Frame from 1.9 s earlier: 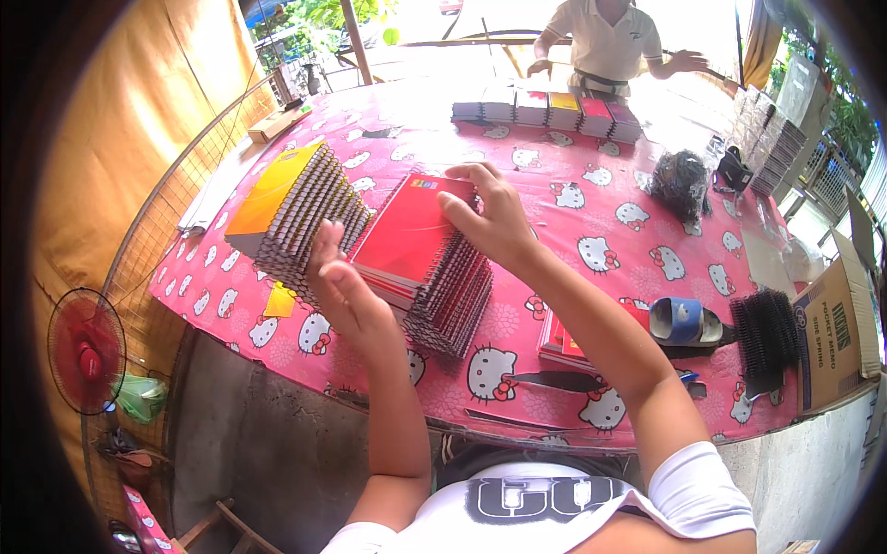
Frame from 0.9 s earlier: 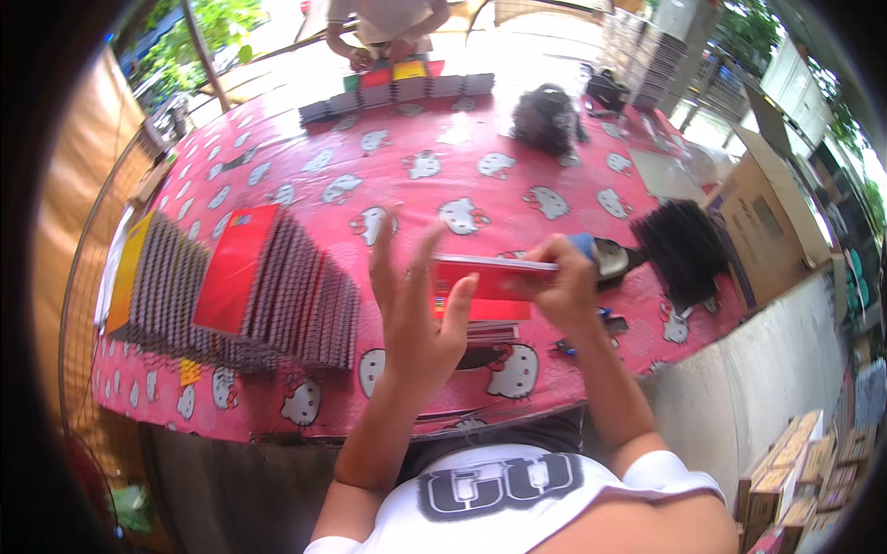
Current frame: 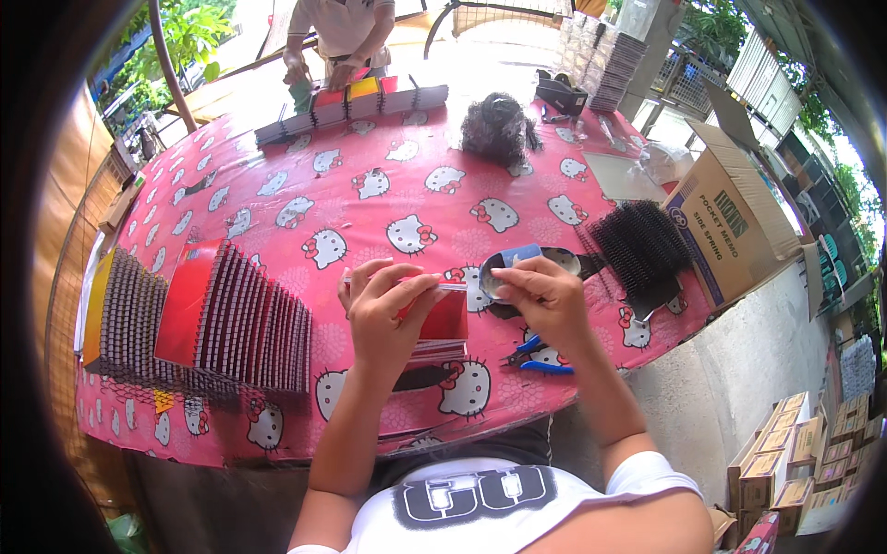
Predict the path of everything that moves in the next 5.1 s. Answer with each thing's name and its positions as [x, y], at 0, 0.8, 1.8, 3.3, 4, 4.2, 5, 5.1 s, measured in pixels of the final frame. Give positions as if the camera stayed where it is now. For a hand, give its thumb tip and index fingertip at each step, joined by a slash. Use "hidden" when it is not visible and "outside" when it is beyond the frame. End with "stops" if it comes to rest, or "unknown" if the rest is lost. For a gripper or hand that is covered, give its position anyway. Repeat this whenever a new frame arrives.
blue slide sandal: [532, 265] [532, 265] [584, 227] [454, 236] [519, 248] stops
blue-handled cutting pliers: [534, 359] [534, 359] [534, 359] [534, 359] [494, 356] [464, 363] [518, 360] [527, 358]
red notebook: [427, 305] [431, 306] [437, 304] [427, 309] [420, 307] [422, 305] [213, 319] [194, 323]
black spiral coil: [485, 284] [477, 284] [482, 296] [437, 282] [445, 296] [447, 294] [185, 278] [176, 277]
left hand: [441, 293]/[432, 280] [441, 293]/[428, 275] [453, 297]/[438, 277] [390, 294]/[380, 267] [440, 336]/[428, 328] [438, 340]/[430, 334] [141, 314]/[141, 340] [128, 301]/[128, 331]
right hand: [504, 287]/[502, 272] [473, 291]/[478, 274] [542, 253]/[541, 226] [488, 244]/[483, 220] [504, 379]/[510, 333] [474, 383]/[477, 340] [512, 334]/[526, 301] [495, 314]/[505, 282]

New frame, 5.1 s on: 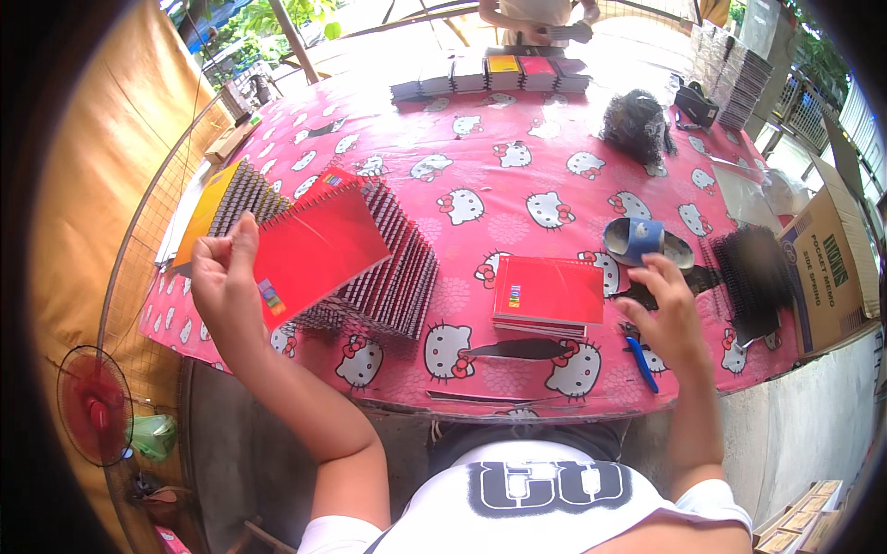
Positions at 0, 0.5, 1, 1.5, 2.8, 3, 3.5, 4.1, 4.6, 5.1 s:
red notebook: [313, 252] [334, 244] [270, 201] [327, 227] [319, 222] stops
black spiral coil: [302, 205] [319, 201] [248, 153] [308, 198] hidden hidden hidden hidden hidden hidden
black spiral coil: hidden hidden hidden hidden hidden hidden [697, 267] [607, 270] [598, 272] [599, 281]
left hand: [241, 219]/[235, 248] [254, 213]/[253, 247] [202, 218]/[215, 254] [266, 234]/[269, 246] [338, 321]/[354, 271] [567, 259]/[560, 242] [564, 268]/[559, 253] [578, 268]/[566, 259] [570, 277]/[563, 264] [569, 279]/[563, 268]
right hand: [617, 303]/[631, 274] [367, 176]/[372, 151] [301, 139]/[323, 114] [343, 146]/[353, 156] [633, 203]/[645, 195] [705, 270]/[717, 268] [697, 275]/[698, 252] [616, 278]/[607, 265] [595, 283]/[603, 268] [657, 257]/[666, 233]

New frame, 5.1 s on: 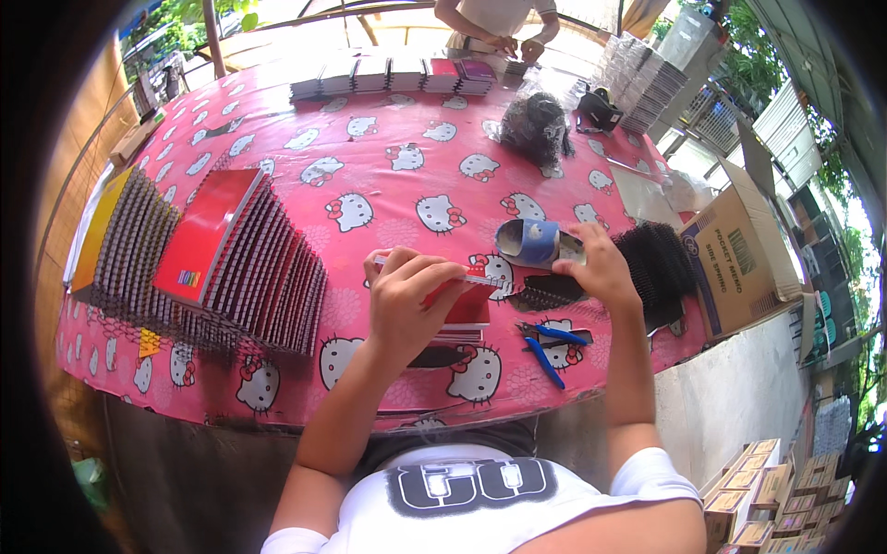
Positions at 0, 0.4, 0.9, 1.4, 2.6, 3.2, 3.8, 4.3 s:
blue slide sandal: [541, 245] [567, 257] [507, 235] [531, 207] [536, 243] stops
blue-handled cutting pliers: [546, 345] [546, 345] [546, 345] [546, 345] [539, 341] [498, 342] [523, 340] [545, 352]
red notebook: [450, 294] [456, 294] [453, 295] [448, 285] [435, 279] [443, 283] stops
black spiral coil: [496, 284] [496, 284] [483, 272] [472, 251] [468, 274] [472, 278] [472, 278] [469, 286]
left hand: [465, 283]/[459, 273] [466, 286]/[455, 268] [463, 278]/[446, 255] [435, 255]/[421, 235] [453, 298]/[449, 288] [458, 312]/[450, 302] [450, 313]/[443, 308] [456, 322]/[446, 313]
right hand: [555, 257]/[565, 233] [537, 258]/[540, 227] [527, 251]/[527, 232] [515, 242]/[510, 213] [533, 358]/[560, 319] [489, 360]/[508, 323] [516, 352]/[521, 328] [530, 363]/[557, 342]

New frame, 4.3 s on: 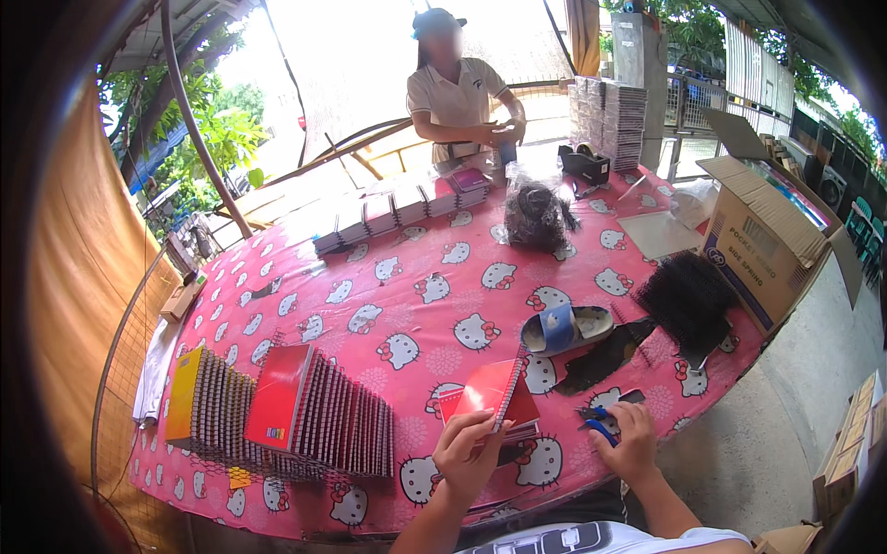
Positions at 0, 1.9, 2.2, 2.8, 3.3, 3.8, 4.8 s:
blue-handled cutting pliers: [599, 422] [618, 409] stops
red notebook: [488, 395] [275, 394] stops
red notebook: [524, 407] [494, 408] [495, 409] [510, 392] [489, 403] [480, 406] [483, 415]
left hand: [506, 423]/[494, 419] [398, 418]/[390, 400] [426, 400]/[415, 384] [454, 401]/[418, 369] [483, 413]/[460, 374] [501, 402]/[498, 396] [507, 410]/[498, 399]
right hand: [593, 434]/[612, 408] [508, 380]/[526, 361] [510, 383]/[523, 367] [530, 380]/[543, 369] [504, 401]/[513, 386] [619, 323]/[628, 307] [541, 404]/[541, 392]

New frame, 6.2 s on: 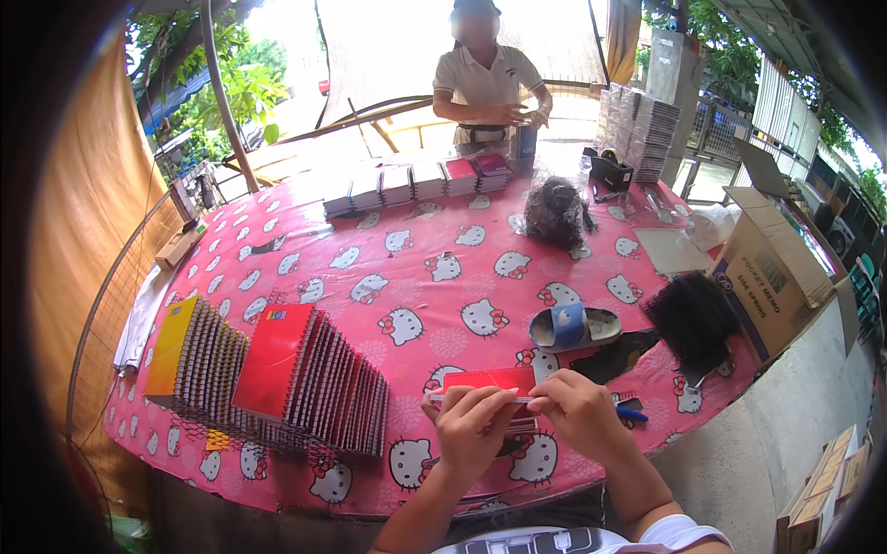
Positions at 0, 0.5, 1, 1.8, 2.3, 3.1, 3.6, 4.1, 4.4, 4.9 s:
blue slide sandal: [575, 327] [575, 327] [581, 312] [524, 348] [518, 324] [571, 334] stops
blue-handled cutting pliers: [628, 413] [628, 413] [628, 413] [628, 413] [628, 413] [546, 428] [563, 401] [574, 408] [587, 416] [587, 416]
red notebook: [478, 407] [480, 409] [489, 402] [494, 400] [496, 401] [493, 374] [345, 357] [273, 355] stops
black spiral coil: [529, 400] [535, 401] [540, 397] [506, 383] [508, 388] [501, 359] [283, 329] [246, 342] hidden hidden
left hand: [507, 404]/[509, 389] [508, 405]/[505, 389] [509, 400]/[496, 385] [457, 384]/[453, 365] [452, 385]/[452, 371] [492, 402]/[481, 406] [300, 419]/[291, 428] [221, 375]/[207, 360] [240, 436]/[185, 407] [501, 368]/[494, 358]
right hand: [535, 401]/[541, 390] [565, 376]/[566, 361] [585, 338]/[586, 309] [547, 354]/[541, 336] [551, 343]/[550, 322] [544, 446]/[551, 400] [574, 417]/[569, 391] [586, 416]/[602, 382] [661, 321]/[673, 309] [630, 330]/[630, 317]

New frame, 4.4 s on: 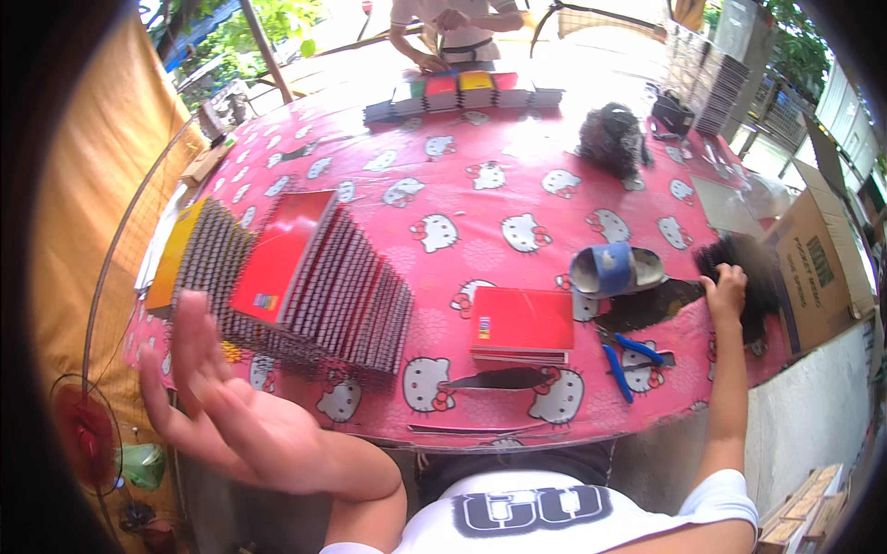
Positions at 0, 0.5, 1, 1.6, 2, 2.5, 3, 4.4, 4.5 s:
blue slide sandal: [617, 269] [617, 269] [617, 269] [617, 269] [617, 269] [617, 269] [617, 269] [577, 261] [615, 267]
black spiral coil: hidden [677, 276] [600, 296] [603, 314] [588, 309] [577, 310] [564, 310] [541, 297] [541, 297]
left hand: [231, 345]/[175, 312] [541, 290]/[535, 279] [553, 303]/[541, 290] [555, 308]/[544, 301] [553, 309]/[545, 301] [550, 314]/[545, 303] [548, 314]/[544, 301] [519, 303]/[509, 284] [519, 302]/[508, 281]
right hand: [708, 279]/[721, 270] [679, 279]/[681, 264] [599, 307]/[605, 292] [596, 319]/[594, 304] [586, 311]/[588, 299] [571, 312]/[580, 304] [572, 307]/[582, 299] [599, 277]/[594, 256] [598, 277]/[589, 255]

